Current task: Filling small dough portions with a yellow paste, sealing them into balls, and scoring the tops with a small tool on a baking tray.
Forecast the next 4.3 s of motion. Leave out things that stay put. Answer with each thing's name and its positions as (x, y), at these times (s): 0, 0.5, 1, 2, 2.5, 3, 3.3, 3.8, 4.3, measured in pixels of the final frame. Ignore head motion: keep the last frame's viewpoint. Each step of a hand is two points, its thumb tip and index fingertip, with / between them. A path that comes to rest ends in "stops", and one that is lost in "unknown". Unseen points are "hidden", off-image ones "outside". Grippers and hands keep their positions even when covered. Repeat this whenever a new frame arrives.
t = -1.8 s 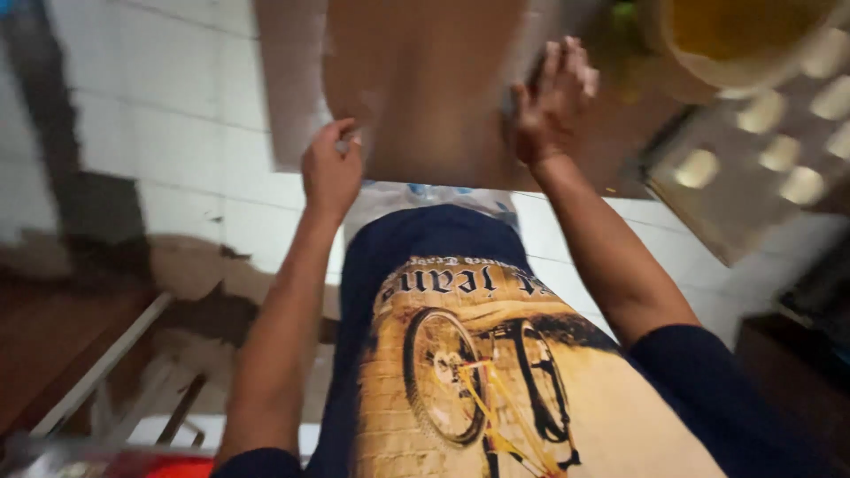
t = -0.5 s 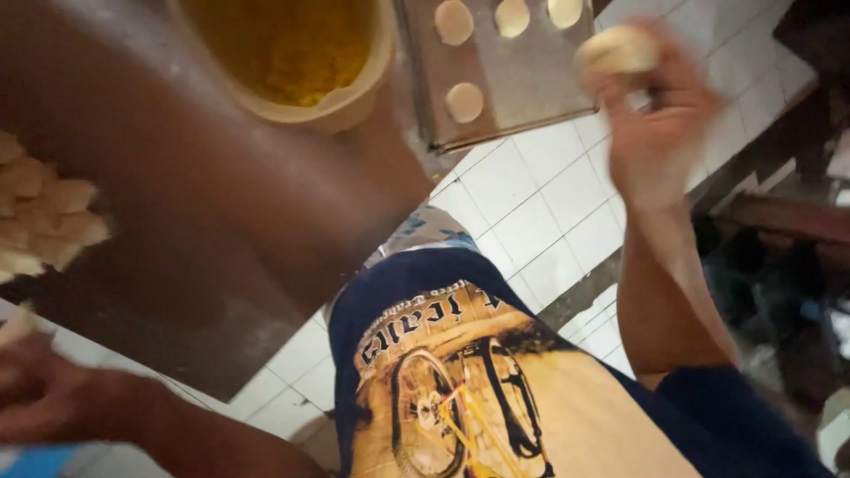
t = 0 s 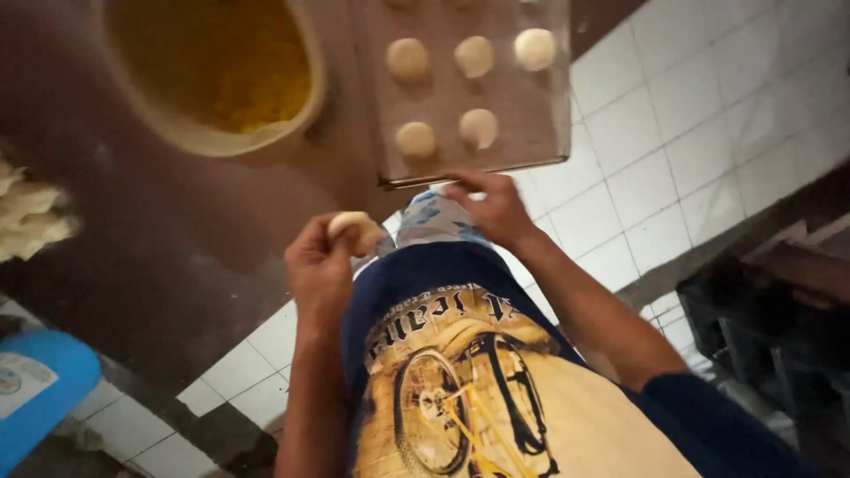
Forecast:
small dough ball: (353, 231) (382, 187) (223, 46) (230, 34) (234, 28) (313, 135) (324, 154) (296, 204) (309, 227)
left hand: (354, 220)/(351, 211) (351, 172)/(368, 178) (226, 179)/(227, 171) (248, 210)/(246, 201) (278, 226)/(272, 210) (342, 163)/(297, 99) (354, 178)/(296, 127) (290, 214)/(263, 193) (320, 236)/(306, 218)
right hand: (449, 192)/(447, 170) (388, 209)/(381, 205) (239, 113)/(257, 69) (253, 80)/(266, 67) (247, 29)/(240, 29) (324, 128)/(311, 126) (343, 166)/(318, 154) (317, 205)/(293, 184) (322, 232)/(311, 230)

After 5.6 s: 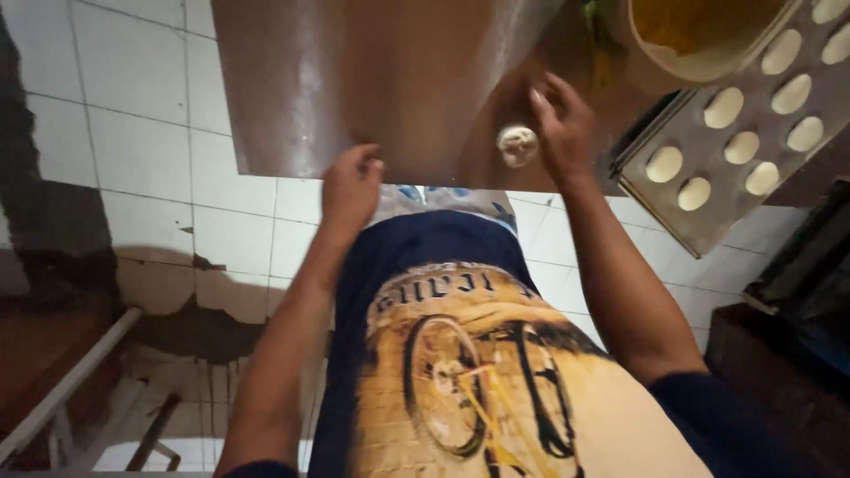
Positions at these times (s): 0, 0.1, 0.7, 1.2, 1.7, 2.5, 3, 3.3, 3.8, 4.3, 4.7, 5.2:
small dough ball: (517, 143) (511, 142) (636, 187) (732, 221) stops
small dough ball: hidden hidden hidden hidden hidden hidden outside (419, 73) (712, 74) (705, 30) outside outside
left hand: (376, 162)/(373, 148) (400, 162)/(401, 147) (546, 172)/(551, 146) (616, 194)/(664, 163) (615, 202)/(611, 163) outside outside (418, 80)/(403, 61) (778, 43)/(736, 60) (647, 23)/outside (636, 38)/outside (644, 39)/outside
right hand: (526, 99)/(532, 87) (518, 132)/(528, 133) outside (666, 239)/(724, 225) (680, 212)/(722, 201) (621, 162)/(618, 155) (592, 139)/(592, 133) (571, 107)/(572, 71) (689, 106)/(685, 108) outside outside outside

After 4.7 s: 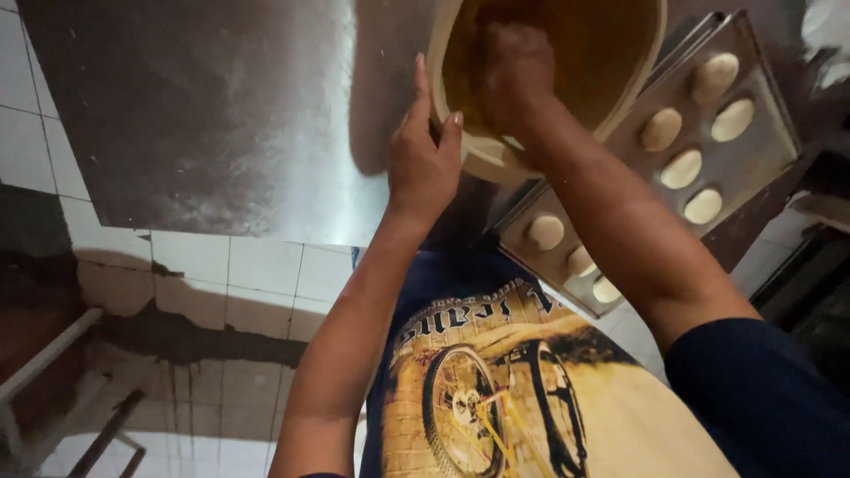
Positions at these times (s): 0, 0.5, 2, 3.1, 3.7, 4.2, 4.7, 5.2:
small dough ball: (509, 84) (514, 46) (564, 41) (346, 163) (355, 163) (352, 165) (458, 106) (574, 90)
small green scoring tool: (436, 110) (436, 110) (436, 110) (436, 110) (436, 110) (355, 138) (279, 164) (209, 188)
left hand: (458, 115)/(418, 55) (457, 119)/(405, 59) (528, 83)/outside (355, 186)/(355, 166) (355, 182)/(359, 159) (247, 154)/(232, 122) (262, 33)/(239, 25) (217, 177)/(211, 194)
right hand: (479, 50)/(489, 50) (510, 64)/(508, 48) (562, 58)/(562, 2) (361, 182)/(359, 172) (366, 177)/(366, 158) (334, 147)/(359, 131) (428, 121)/(446, 94) (542, 85)/(569, 49)

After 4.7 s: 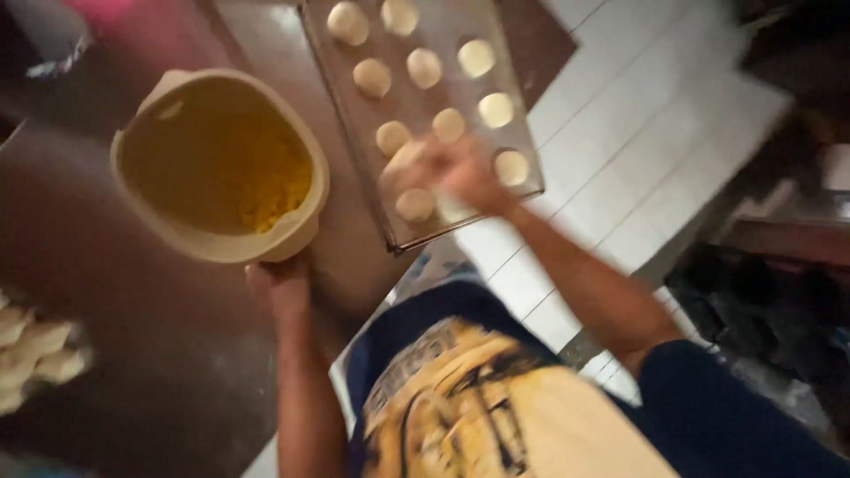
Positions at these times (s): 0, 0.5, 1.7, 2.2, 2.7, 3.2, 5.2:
small dough ball: (405, 162) (448, 77) (448, 77) (448, 77) (448, 77) hidden hidden
small green scoring tool: (338, 308) (311, 365) (450, 78) (458, 80) (464, 75) hidden hidden
left hand: (288, 253)/(274, 261) (320, 367)/(325, 384) (471, 149)/(455, 95) (466, 143)/(445, 95) (469, 140)/(442, 100) (431, 135)/(406, 105) (407, 143)/(389, 128)
right hand: (402, 191)/(396, 166) (454, 108)/(444, 73) (481, 82)/(467, 83) (492, 83)/(475, 90) (496, 79)/(463, 71) (438, 79)/(472, 88) (438, 94)/(468, 93)

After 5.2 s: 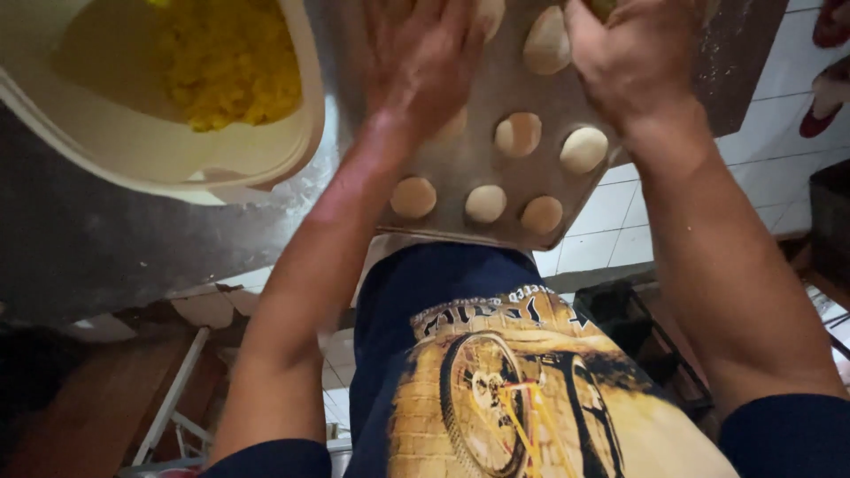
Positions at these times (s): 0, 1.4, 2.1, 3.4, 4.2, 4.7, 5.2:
small green scoring tool: hidden (540, 23) (541, 55) (523, 76) (497, 77) (493, 83) (477, 56)
left hand: (484, 18)/outside (499, 85)/(536, 31) (472, 74)/(484, 34) (443, 114)/(449, 63) (457, 122)/(473, 82) (442, 121)/(451, 82) (451, 102)/(466, 68)
right hand: outside/(590, 13) (565, 45)/(544, 16) (559, 80)/(543, 42) (536, 88)/(524, 59) (520, 98)/(504, 74) (509, 96)/(491, 70) (500, 78)/(481, 49)

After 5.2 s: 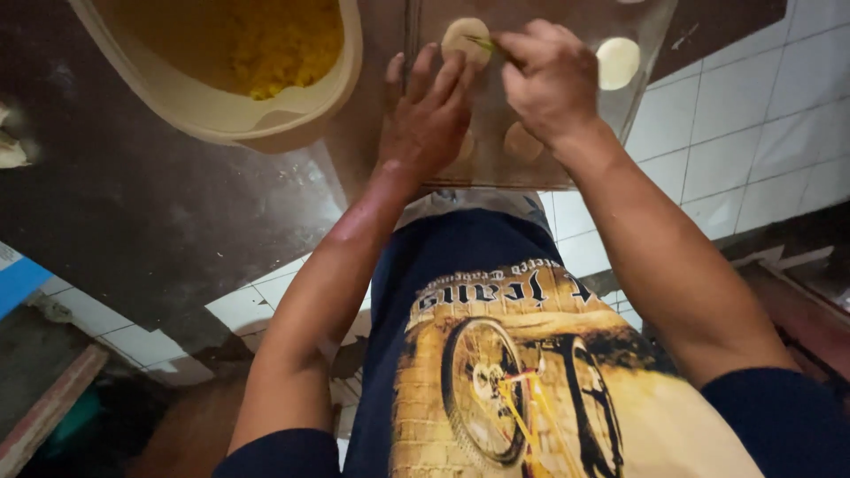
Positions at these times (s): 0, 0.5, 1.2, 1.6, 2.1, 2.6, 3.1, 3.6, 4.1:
small green scoring tool: (486, 44) (489, 71) (722, 112) (736, 150) (692, 186) (571, 142) (560, 122) (498, 105) (468, 126)
left hand: (463, 95)/(475, 58) (436, 100)/(436, 72) (648, 162)/(688, 119) (678, 181)/(716, 148) (613, 196)/(631, 168) (540, 183)/(561, 151) (496, 160)/(510, 134) (456, 162)/(453, 128) (445, 164)/(454, 132)
right hand: (512, 64)/(489, 36) (508, 86)/(501, 81) (738, 133)/(727, 104) (747, 172)/(740, 146) (699, 195)/(693, 179) (585, 158)/(571, 142) (577, 129)/(560, 113) (515, 111)/(494, 98) (492, 132)/(472, 120)

